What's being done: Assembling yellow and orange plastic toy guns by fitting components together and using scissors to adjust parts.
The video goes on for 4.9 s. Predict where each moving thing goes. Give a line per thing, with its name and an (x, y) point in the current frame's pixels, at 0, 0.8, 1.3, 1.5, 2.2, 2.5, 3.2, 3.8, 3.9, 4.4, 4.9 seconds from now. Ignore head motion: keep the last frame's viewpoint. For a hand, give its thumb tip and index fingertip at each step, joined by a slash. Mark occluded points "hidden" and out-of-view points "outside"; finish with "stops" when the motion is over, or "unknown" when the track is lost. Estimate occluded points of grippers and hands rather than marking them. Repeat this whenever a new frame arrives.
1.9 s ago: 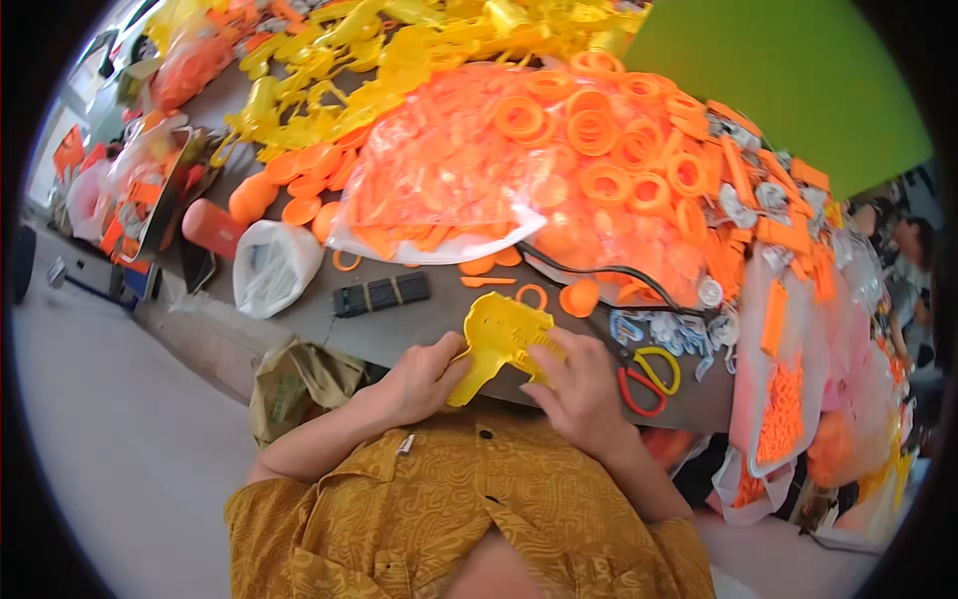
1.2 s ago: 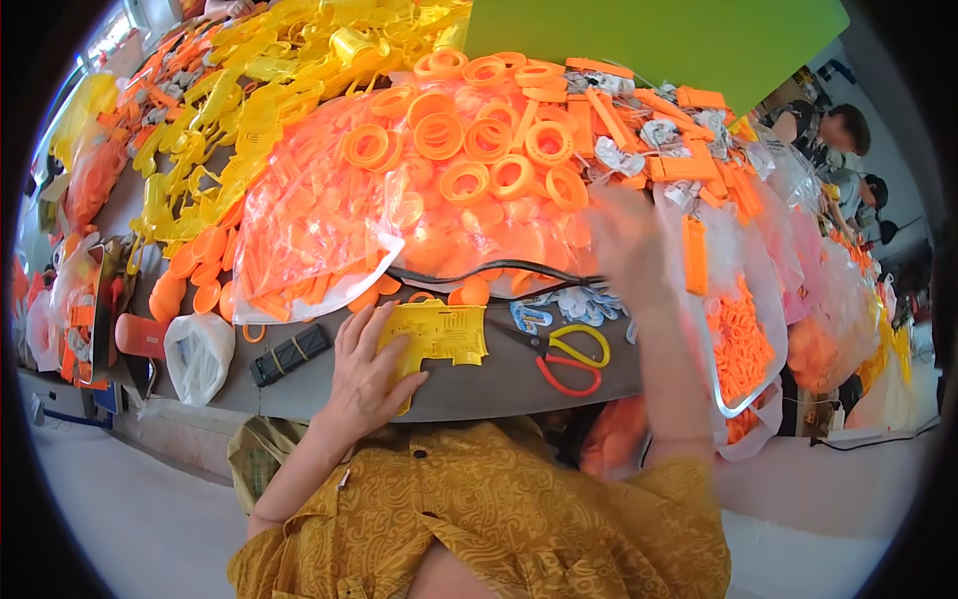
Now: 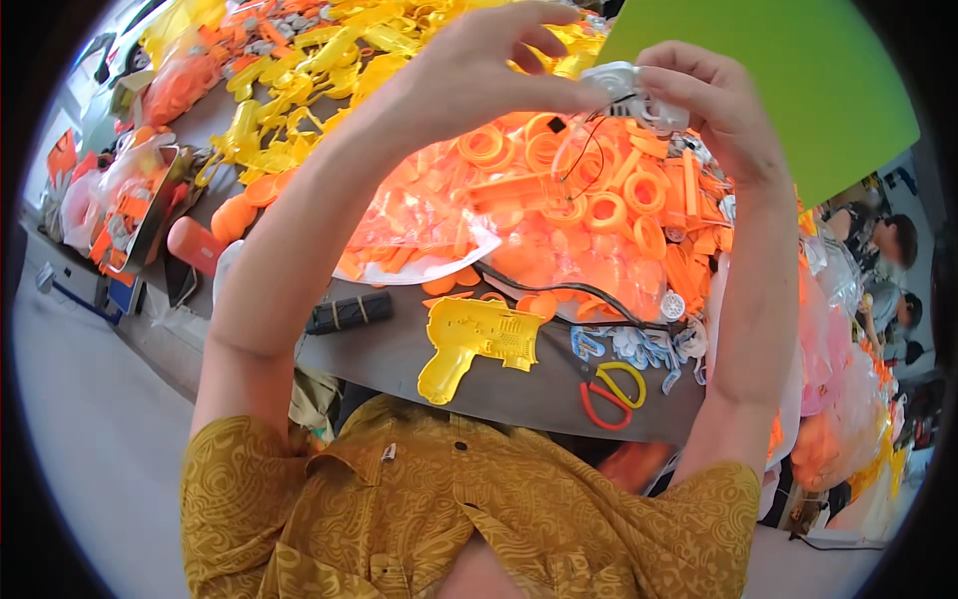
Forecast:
yellow toy gun shell half: (476, 334) (476, 334) (476, 334) (476, 334) (476, 334) (476, 334) (476, 334) (480, 364) (478, 369) (476, 387) (480, 393)
white motor mechanism with wires and tube: (635, 96) (484, 44) (433, 63) (444, 150) (443, 192) (449, 189) (484, 251) (497, 296) (502, 297) (512, 318) (514, 323)
orange battery compartment: (506, 192) (474, 208) hidden hidden hidden hidden (463, 196) (460, 225) (457, 229) (460, 244) (418, 288)
left hand: (590, 81)/(563, 14) (488, 85)/(487, 55) (457, 69)/(453, 85) (458, 160)/(462, 167) (455, 208)/(458, 197) (464, 210)/(465, 195) (493, 280)/(485, 255) (507, 324)/(493, 298) (512, 327)/(498, 300) (516, 349)/(503, 304) (518, 352)/(506, 313)
right hand: (647, 71)/(634, 74) (528, 103)/(508, 103) (502, 71)/(504, 60) (516, 186)/(501, 192) (510, 231)/(487, 247) (499, 231)/(474, 250) (508, 292)/(500, 297) (511, 349)/(514, 348) (509, 353)/(510, 353) (524, 354)/(529, 357) (519, 364)/(528, 368)

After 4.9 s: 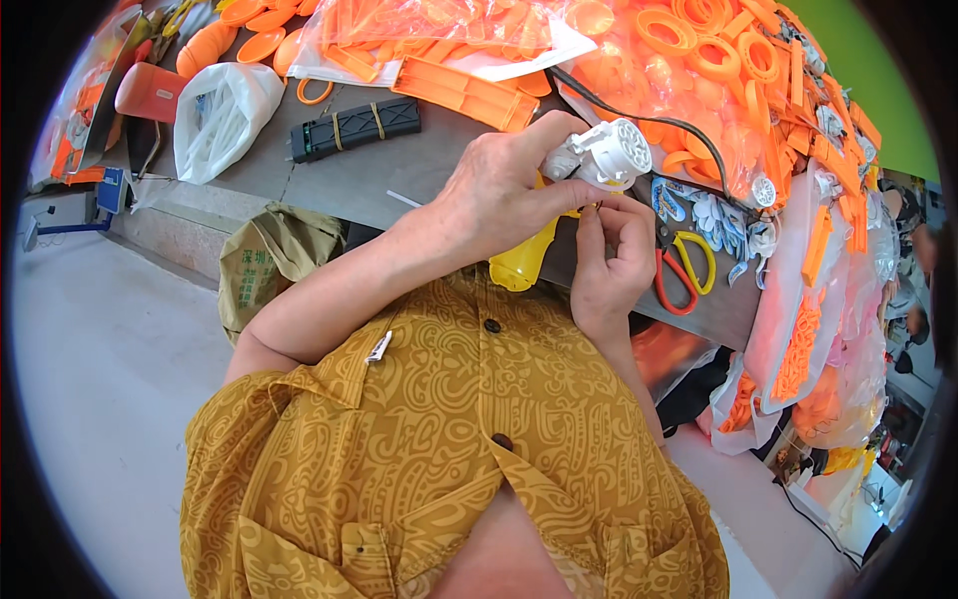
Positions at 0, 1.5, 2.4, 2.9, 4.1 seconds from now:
yellow toy gun shell half: (530, 244) (516, 254) (526, 160) stops
white motor mechanism with wires and tube: (599, 156) (620, 170) (617, 145) (616, 158) hidden
orange battery compartment: (464, 94) (464, 94) (464, 94) (471, 88) (486, 162)
left hand: (597, 196)/(582, 141) (594, 190)/(597, 143) (550, 302)/(567, 280) (441, 75)/(465, 63) (503, 177)/(512, 141)
right hand: (585, 211)/(596, 219) (583, 226)/(590, 192) (653, 149)/(652, 117) (654, 167)/(651, 131) unknown

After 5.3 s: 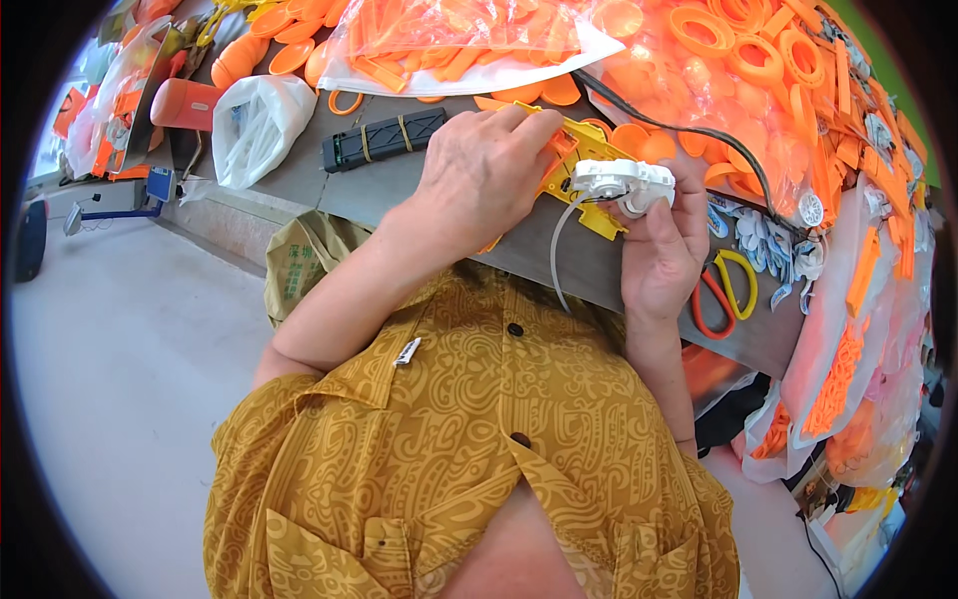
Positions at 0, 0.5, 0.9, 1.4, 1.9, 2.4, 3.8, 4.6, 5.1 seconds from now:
yellow toy gun shell half: (569, 172) (562, 177) (553, 182) (550, 212) (550, 212) (550, 212) (558, 221) (557, 135) (532, 138)
white motor mechanism with wires and tube: (623, 184) (622, 185) (616, 178) (591, 152) (585, 173) (586, 169) (576, 179) (519, 93) (530, 72)
orange battery compartment: (551, 159) (555, 156) (548, 163) (493, 169) (493, 169) hidden hidden (486, 203) (481, 198)
left hand: (550, 152)/(550, 128) (546, 155)/(553, 133) (540, 160)/(543, 140) (550, 166)/(538, 122) (543, 180)/(546, 154) (556, 193)/(546, 180) (535, 177)/(563, 128) (504, 134)/(509, 63) (520, 116)/(525, 38)
right hand: (661, 200)/(667, 158) (658, 203)/(665, 161) (656, 195)/(660, 158) (631, 153)/(621, 137) (590, 163)/(589, 137) (581, 162)/(591, 129) (563, 261)/(601, 176) (542, 172)/(567, 67) (558, 149)/(581, 50)

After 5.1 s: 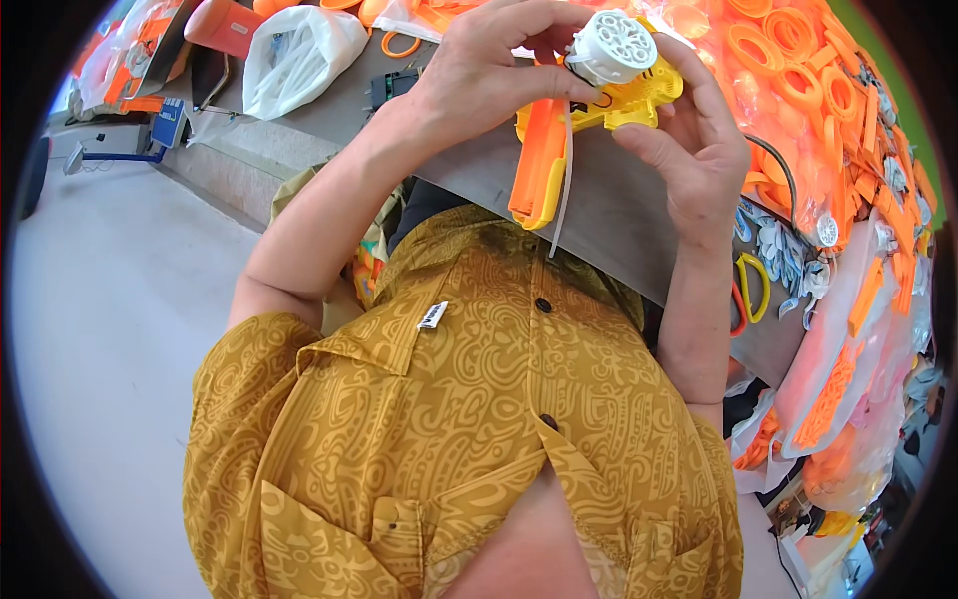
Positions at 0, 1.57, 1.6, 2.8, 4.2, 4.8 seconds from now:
yellow toy gun shell half: (617, 105) (603, 113) (604, 113) (600, 153) (575, 110) (575, 110)
white motor mechanism with wires and tube: (608, 49) (620, 58) (621, 57) (626, 140) (640, 131) (640, 131)
orange battery compartment: (539, 159) (526, 162) (527, 161) (519, 187) (548, 141) (548, 141)
scissors with red and yellow handles: (744, 285) (744, 285) (744, 285) (744, 285) (729, 309) (592, 321)
left hand: (591, 88)/(608, 17) (602, 80)/(666, 30) (605, 76)/(676, 32) (552, 148)/(591, 113) (573, 267)/(587, 274) (575, 272)/(594, 273)
right hand: (622, 126)/(655, 41) (590, 129)/(672, 45) (587, 129)/(670, 46) (537, 297)/(531, 261) (719, 326)/(754, 286) (563, 349)/(585, 298)

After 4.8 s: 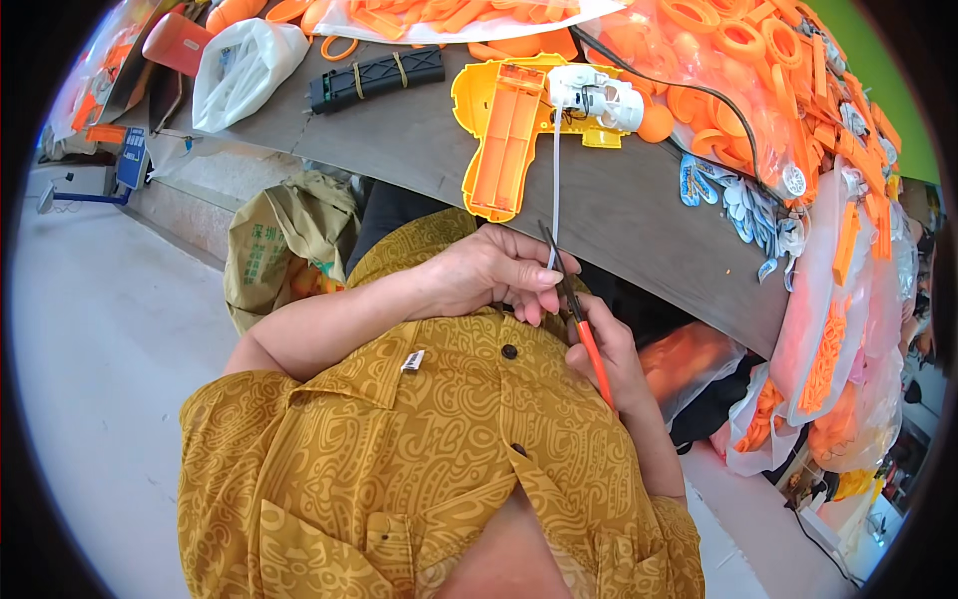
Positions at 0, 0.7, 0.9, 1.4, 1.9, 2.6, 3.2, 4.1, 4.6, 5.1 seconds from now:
yellow toy gun shell half: (527, 108) (527, 108) (527, 108) (504, 122) (521, 119) stops
white motor mechanism with wires and tube: (594, 99) (594, 99) (594, 99) (610, 117) (624, 114) stops
orange battery compartment: (504, 142) (504, 142) (504, 142) (516, 120) (554, 119) stops
scissors with red and yellow handles: (578, 317) (691, 279) (694, 233) (723, 248) stops
translucent round plastic cap: hidden hidden hidden hidden hidden hidden (681, 220) (648, 203) (644, 209) (626, 229)
left hand: (550, 271)/(570, 272) (280, 107)/(278, 107) (236, 85)/(227, 72) (520, 239)/(562, 203) (583, 228)/(595, 222) (601, 222)/(609, 212) (624, 206)/(625, 195) (617, 201)/(620, 190) (630, 230)/(635, 187) (618, 238)/(645, 207)
right hand: (551, 357)/(563, 302) (675, 298)/(693, 257) (708, 255)/(713, 220) (527, 276)/(527, 248) (639, 259)/(651, 233) (806, 334)/(807, 319) (687, 218)/(675, 187) (646, 191)/(648, 166) (658, 206)/(673, 182) (636, 223)/(638, 217)

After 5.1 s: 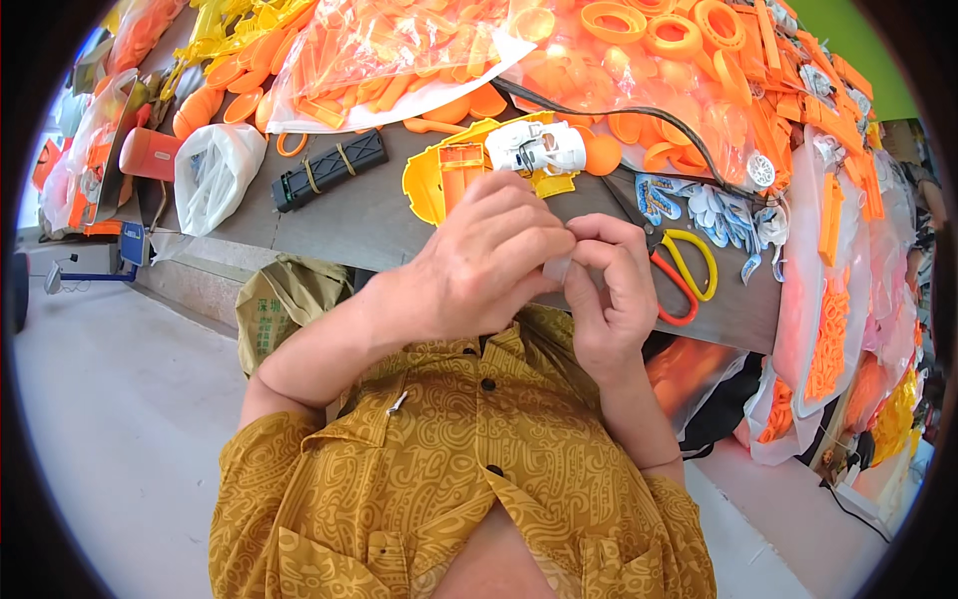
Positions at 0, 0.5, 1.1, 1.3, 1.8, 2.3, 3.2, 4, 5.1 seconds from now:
yellow toy gun shell half: (457, 169) (457, 169) (502, 187) (500, 191) (521, 194) (525, 195) (506, 197) (476, 201) (436, 214)
white motor mechanism with wires and tube: (536, 148) (536, 148) (551, 149) (554, 161) (547, 154) (546, 149) (540, 151) (525, 153) (515, 141)
orange battery compartment: (464, 180) (464, 180) (473, 263) (462, 278) (449, 279) (456, 286) (445, 288) (425, 287) (408, 271)
translucent round plastic cap: (558, 267) (551, 187) (551, 192) (549, 197) (544, 194) (542, 188) (531, 189) (511, 185) (496, 173)
left hand: (554, 275)/(570, 243) (538, 209)/(557, 176) (547, 215)/(561, 182) (545, 206)/(558, 182) (533, 197)/(556, 178) (533, 189)/(553, 167) (526, 184)/(542, 167) (491, 205)/(528, 166) (475, 197)/(499, 145)
right hand: (571, 257)/(570, 252) (635, 184)/(612, 187) (580, 206)/(581, 179) (577, 213)/(578, 183) (567, 235)/(560, 197) (560, 235)/(556, 193) (546, 244)/(548, 192) (531, 258)/(536, 193) (505, 254)/(527, 176)

